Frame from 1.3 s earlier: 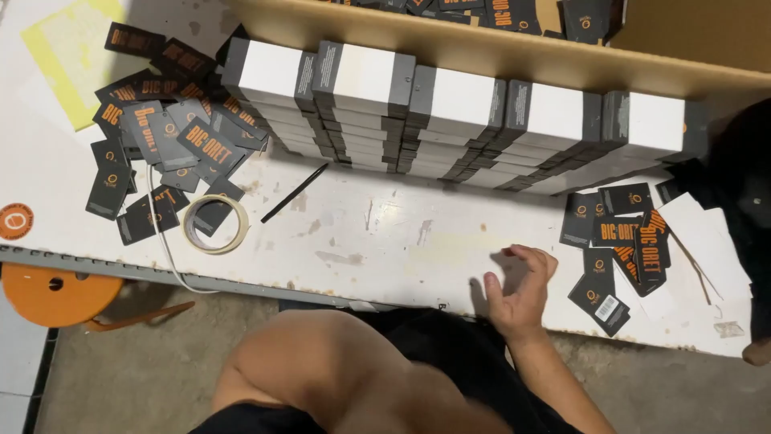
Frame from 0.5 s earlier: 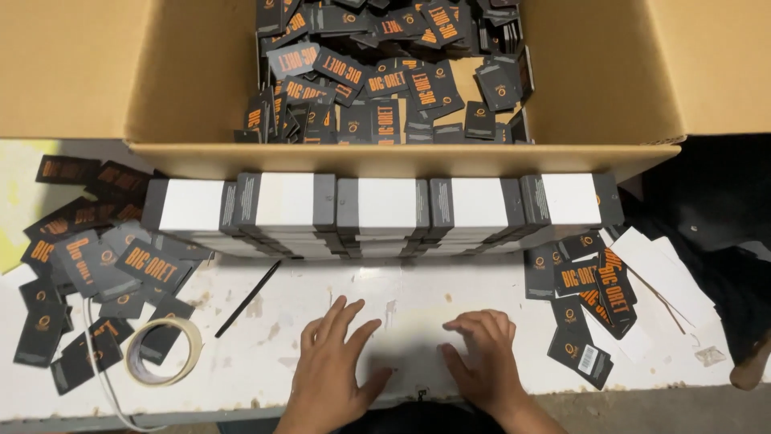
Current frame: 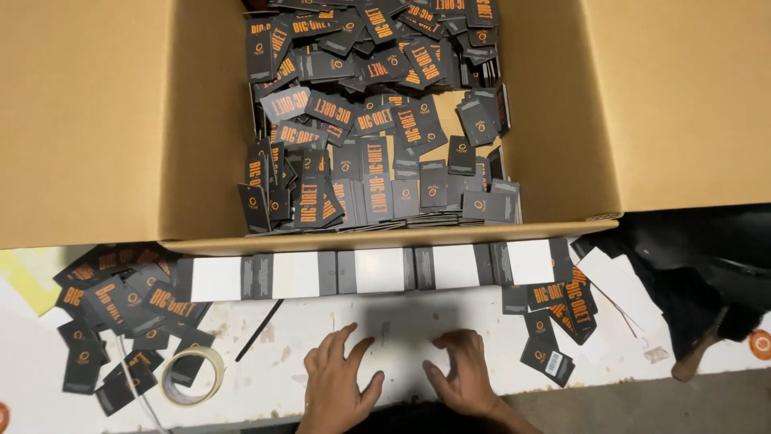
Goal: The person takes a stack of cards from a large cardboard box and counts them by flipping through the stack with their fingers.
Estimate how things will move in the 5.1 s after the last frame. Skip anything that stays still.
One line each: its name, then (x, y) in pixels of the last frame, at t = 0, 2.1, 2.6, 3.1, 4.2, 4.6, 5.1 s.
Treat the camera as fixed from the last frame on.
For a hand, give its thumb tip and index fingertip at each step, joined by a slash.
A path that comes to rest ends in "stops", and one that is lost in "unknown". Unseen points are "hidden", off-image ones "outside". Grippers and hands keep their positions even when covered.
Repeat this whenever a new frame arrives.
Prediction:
bunch of black and orange cards: hidden hidden hidden (429, 48) outside outside outside
left hand: (382, 374)/(373, 339) (266, 274)/(254, 285) (403, 31)/(396, 49) (404, 14)/(388, 48) outside outside outside
right hand: (430, 362)/(437, 343) (427, 33)/(438, 69) (427, 38)/(443, 68) (440, 27)/(445, 60) (411, 0)/(414, 32) (394, 43)/(421, 65) (407, 32)/(420, 58)

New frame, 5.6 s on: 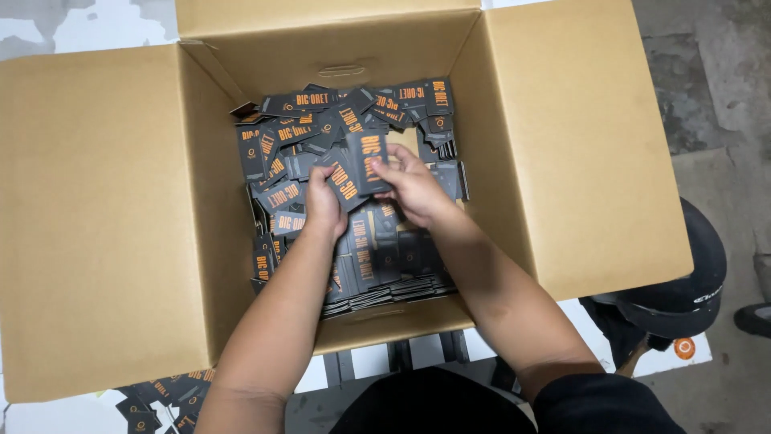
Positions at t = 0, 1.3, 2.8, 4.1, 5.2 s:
bunch of black and orange cards: (353, 171) (340, 177) (314, 178) (430, 312) (446, 393)
left hand: (333, 168)/(343, 166) (337, 158)/(345, 163) (317, 147)/(296, 161) (422, 288)/(410, 271) (438, 383)/(432, 365)
right hand: (374, 158)/(376, 150) (375, 145)/(378, 147) (377, 160)/(386, 166) (446, 300)/(448, 277) (453, 392)/(465, 364)

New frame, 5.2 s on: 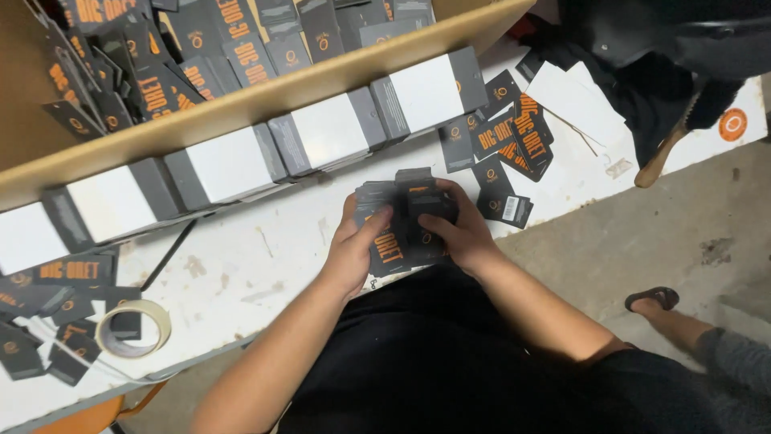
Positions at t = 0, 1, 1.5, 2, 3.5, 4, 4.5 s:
bunch of black and orange cards: (401, 223) (494, 155) (485, 158) (484, 159) (471, 159) stops
left hand: (385, 207)/(378, 192) (523, 144)/(468, 135) (489, 143)/(451, 126) (477, 165)/(443, 147) unknown
right hand: (413, 220)/(430, 186) (530, 136)/(542, 119) (577, 145)/(576, 137) (482, 199)/(512, 188) (503, 180)/(524, 176) (505, 195)/(529, 182) (516, 195)/(539, 180)

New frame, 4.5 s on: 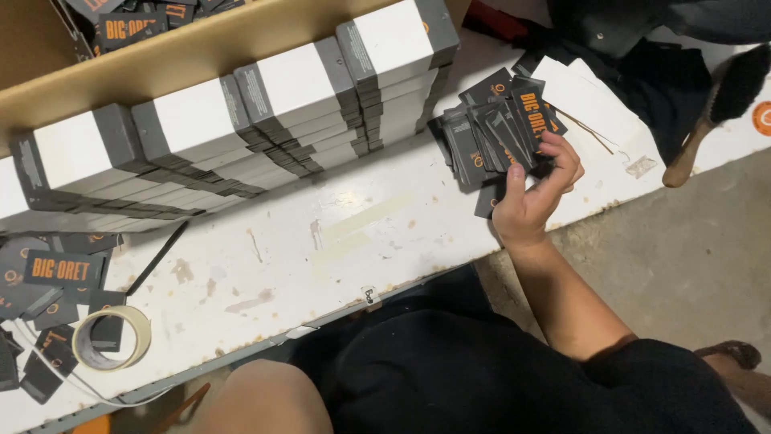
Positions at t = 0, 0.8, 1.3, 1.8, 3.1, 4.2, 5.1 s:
stack of black and orange cards: (516, 128) (480, 136) (489, 131) (511, 136) (353, 245) (318, 247) (309, 252)
right hand: (513, 163)/(539, 146) (485, 183)/(495, 164) (526, 168)/(536, 147) (485, 164)/(535, 124) (356, 269)/(370, 216) (334, 257)/(335, 204) (360, 212)/(355, 195)

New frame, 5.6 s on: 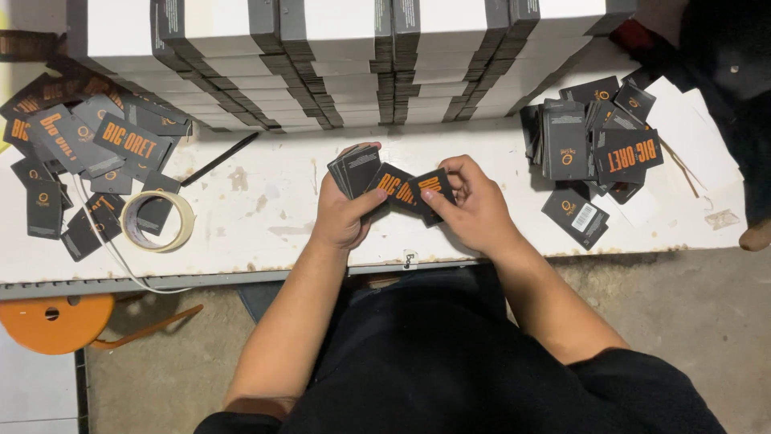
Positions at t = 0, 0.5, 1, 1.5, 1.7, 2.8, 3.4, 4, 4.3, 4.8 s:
stack of black and orange cards: (364, 175) (367, 185) (371, 181) (374, 186) (376, 189) (380, 188) (374, 184) stops
small stack of black and orange cards: (434, 195) (433, 184) (452, 173) (419, 215) (409, 228) (409, 228) (444, 193) (471, 168) (471, 168) (454, 170)
left hand: (391, 194)/(377, 148) (369, 181)/(383, 169) (375, 173)/(368, 155) (383, 179)/(379, 162) (387, 180)/(386, 164) (388, 182)/(387, 166) (388, 194)/(394, 165) (385, 182)/(391, 151) (384, 181)/(391, 150) (380, 177)/(384, 145)
right hand: (427, 191)/(438, 168) (424, 180)/(424, 165) (444, 172)/(448, 147) (392, 212)/(390, 182) (390, 216)/(385, 200) (395, 214)/(385, 200) (437, 193)/(438, 193) (478, 152)/(457, 141) (446, 166)/(456, 148) (423, 179)/(440, 142)

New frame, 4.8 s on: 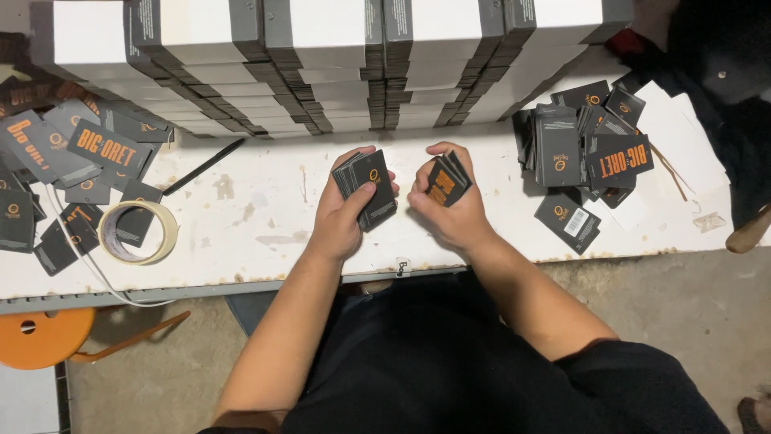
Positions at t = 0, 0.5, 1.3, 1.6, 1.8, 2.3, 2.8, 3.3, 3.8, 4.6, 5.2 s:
stack of black and orange cards: (365, 189) (377, 198) (347, 189) (357, 183) (370, 195) (341, 186) (357, 188) (353, 199) (354, 183) (372, 186) (368, 189)
small stack of black and orange cards: (447, 180) (416, 183) (442, 175) (443, 176) (461, 159) (428, 188) (436, 175) (421, 178) (429, 178) (422, 180) (421, 186)
left hand: (372, 187)/(375, 154) (380, 200)/(380, 156) (350, 200)/(347, 135) (357, 182)/(349, 134) (372, 189)/(371, 153) (364, 187)/(346, 149) (366, 189)/(360, 155) (361, 185)/(369, 163) (358, 170)/(354, 152) (395, 193)/(381, 162) (373, 187)/(375, 159)
right hand: (416, 189)/(432, 151) (383, 222)/(387, 165) (431, 182)/(424, 155) (441, 188)/(422, 141) (433, 173)/(435, 138) (404, 216)/(397, 174) (410, 184)/(419, 126) (399, 193)/(405, 136) (400, 185)/(423, 129) (396, 183)/(397, 142) (400, 182)/(390, 161)

